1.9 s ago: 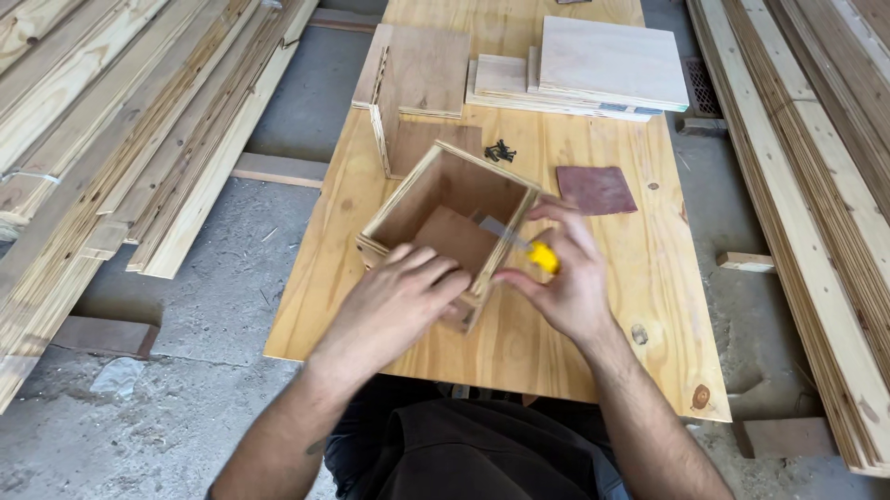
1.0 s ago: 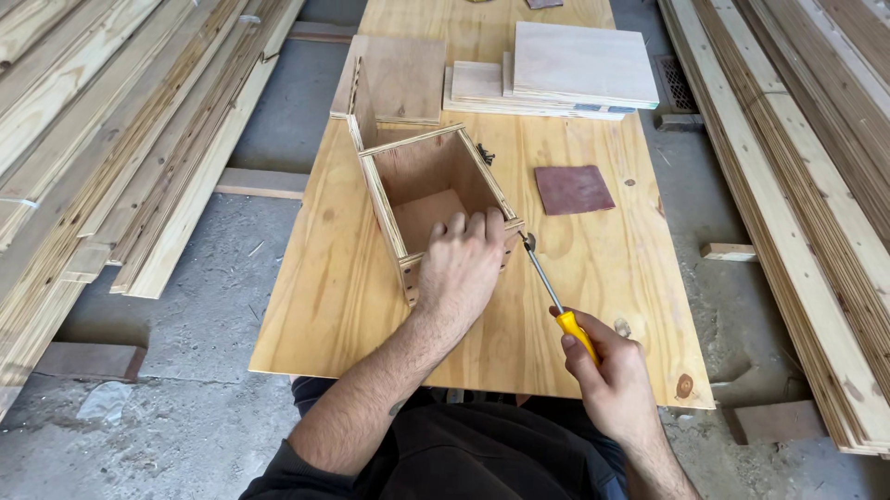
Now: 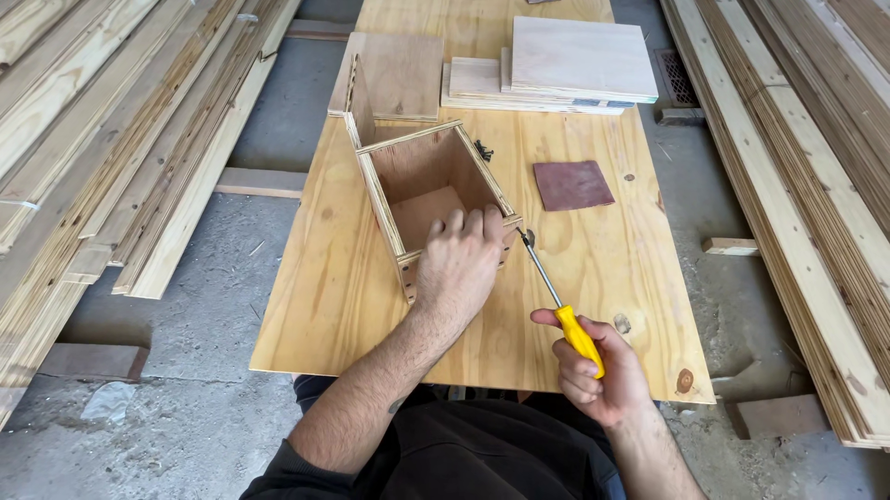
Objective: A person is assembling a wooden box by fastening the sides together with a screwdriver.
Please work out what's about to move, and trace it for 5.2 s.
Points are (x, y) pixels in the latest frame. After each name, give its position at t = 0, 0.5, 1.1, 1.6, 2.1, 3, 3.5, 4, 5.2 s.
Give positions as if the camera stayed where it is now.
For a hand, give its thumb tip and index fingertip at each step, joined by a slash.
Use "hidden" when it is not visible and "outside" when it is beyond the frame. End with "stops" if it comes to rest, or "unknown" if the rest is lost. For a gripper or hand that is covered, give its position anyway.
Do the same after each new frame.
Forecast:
open plywood box: (434, 203) (433, 203) (439, 203) (438, 204) (439, 221) (440, 220) (441, 218) (443, 220) (439, 229)
yellow-handled screwdriver: (563, 310) (570, 304) (571, 298) (607, 301) (487, 244) (514, 216) (515, 218) (518, 218) (605, 207)
black screw: (521, 233) (521, 235) (524, 233) (516, 256) (467, 302) hidden hidden hidden (467, 319)
left hand: (510, 234)/(485, 221) (479, 236)/(485, 230) (499, 239)/(489, 220) (505, 260)/(494, 223) (496, 319)/(466, 272) (488, 286)/(469, 281) (489, 282)/(468, 282) (491, 283)/(468, 284) (490, 303)/(459, 293)
right hand: (583, 324)/(538, 318) (587, 319)/(537, 312) (582, 317)/(577, 286) (600, 321)/(604, 335) (472, 262)/(483, 262) (461, 225)/(492, 243) (461, 228)/(495, 244) (463, 231)/(499, 248) (551, 206)/(568, 225)

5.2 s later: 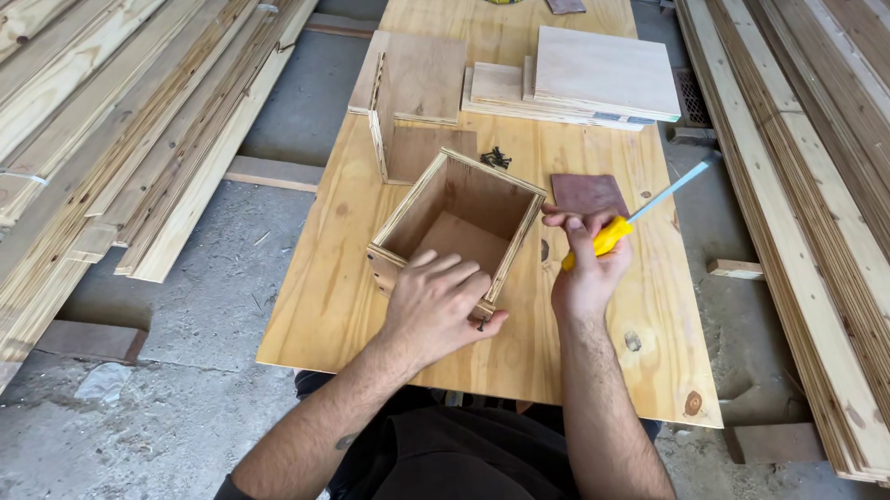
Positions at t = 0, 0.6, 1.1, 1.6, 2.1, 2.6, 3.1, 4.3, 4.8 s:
open plywood box: (456, 232) (469, 249) (473, 238) (455, 261) (455, 265) (453, 265) stops
yellow-handled screwdriver: (626, 222) (592, 214) (574, 208) (617, 280) (592, 286) (611, 297) (604, 364) (596, 363) (615, 362)
black screw: (478, 325) (496, 320) (535, 302) (555, 281) (556, 284) (557, 286) (560, 288) (549, 288) (554, 292)
left hand: (503, 311)/(472, 298) (493, 261)/(544, 242) (530, 272)/(551, 271) (525, 251)/(534, 255) (532, 267)/(551, 271) (538, 268)/(553, 271) (541, 265)/(553, 273) (528, 270)/(547, 271) (523, 271)/(543, 276)
right hand: (570, 217)/(586, 237) (550, 221)/(559, 224) (544, 223)/(546, 225) (575, 286)/(584, 289) (555, 294)/(564, 296) (600, 319)/(582, 317) (620, 386)/(600, 366) (612, 376)/(583, 393) (625, 377)/(619, 376)

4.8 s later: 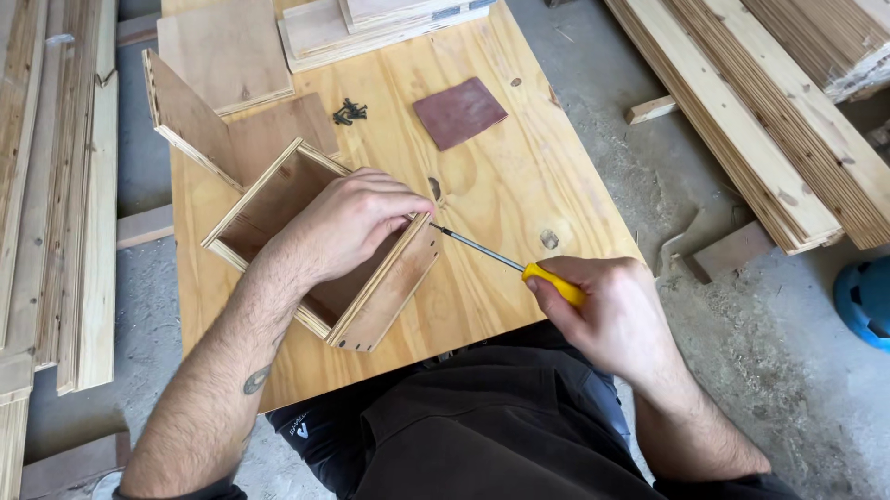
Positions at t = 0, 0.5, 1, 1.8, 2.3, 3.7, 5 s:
left hand: (405, 221)/(427, 217) (405, 219)/(426, 214) (404, 219)/(420, 218) (397, 223)/(435, 213) (386, 221)/(433, 213) (392, 219)/(436, 216) (394, 211)/(436, 212)

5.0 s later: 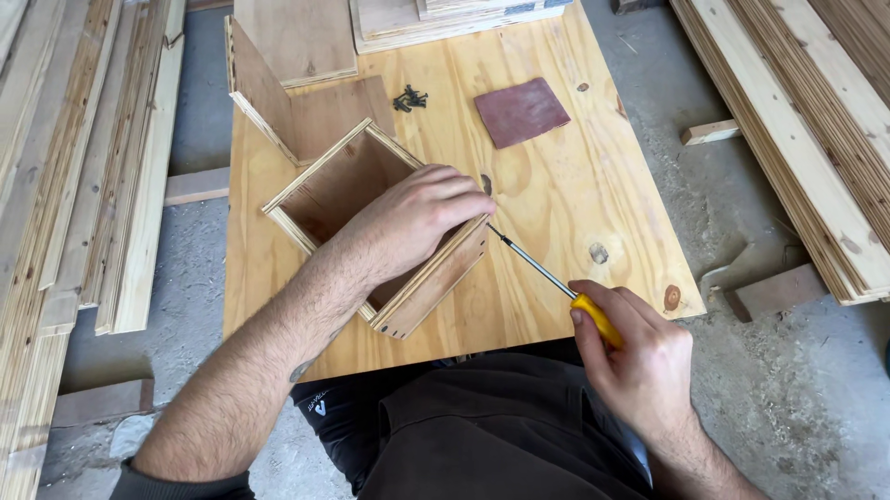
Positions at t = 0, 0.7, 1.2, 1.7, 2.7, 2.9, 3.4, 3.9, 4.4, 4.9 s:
yellow-handled screwdriver: (574, 297) (600, 284) (568, 225) (463, 304) (459, 303) (461, 303) (564, 258) (549, 313) (582, 296) (511, 238)
black screw: (498, 233) (493, 229) (493, 273) (475, 289) (435, 323) (436, 324) (462, 305) (478, 281) (485, 259) (486, 259)
left hand: (449, 207)/(492, 212) (467, 210)/(490, 215) (472, 280)/(451, 239) (398, 307)/(409, 298) (420, 303)/(400, 293) (422, 304)/(399, 295) (437, 303)/(420, 284) (471, 282)/(437, 262) (471, 252)/(443, 267) (450, 262)/(446, 258)
right hand: (583, 307)/(575, 287) (582, 307)/(589, 280) (532, 226)/(536, 253) (446, 321)/(417, 281) (433, 330)/(431, 288) (434, 329)/(431, 288) (527, 274)/(509, 244) (554, 338)/(551, 294) (563, 324)/(563, 328) (489, 255)/(485, 274)

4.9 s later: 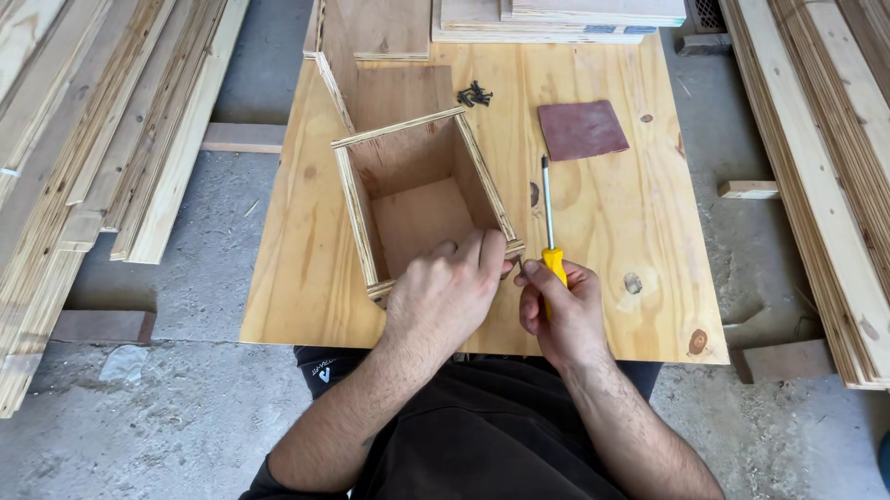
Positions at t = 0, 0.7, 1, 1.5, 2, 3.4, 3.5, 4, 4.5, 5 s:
open plywood box: (424, 206) (427, 205) (427, 212) (399, 215) (396, 217) (477, 212) (473, 214) (479, 240) (485, 252) (487, 259)
yellow-handled screwdriver: (552, 250) (560, 263) (575, 254) (579, 258) (617, 245) (580, 154) (586, 158) (590, 229) (609, 261) (610, 297)
black screw: (521, 265) hidden hidden hidden (582, 263) hidden hidden hidden hidden hidden
left hand: (490, 261)/(486, 256) (470, 308)/(466, 272) (438, 318)/(433, 255) (368, 290)/(360, 261) (387, 286)/(356, 272) (415, 280)/(352, 236) (445, 291)/(365, 246) (382, 265)/(390, 203) (406, 302)/(393, 190) (411, 341)/(389, 224)
right hand: (527, 262)/(517, 280) (548, 277)/(563, 277) (574, 270)/(585, 268) (573, 273)/(594, 266) (612, 257)/(612, 263) (562, 173)/(565, 157) (564, 171)/(577, 160) (579, 253)/(566, 252) (558, 305)/(573, 277) (553, 340)/(574, 311)

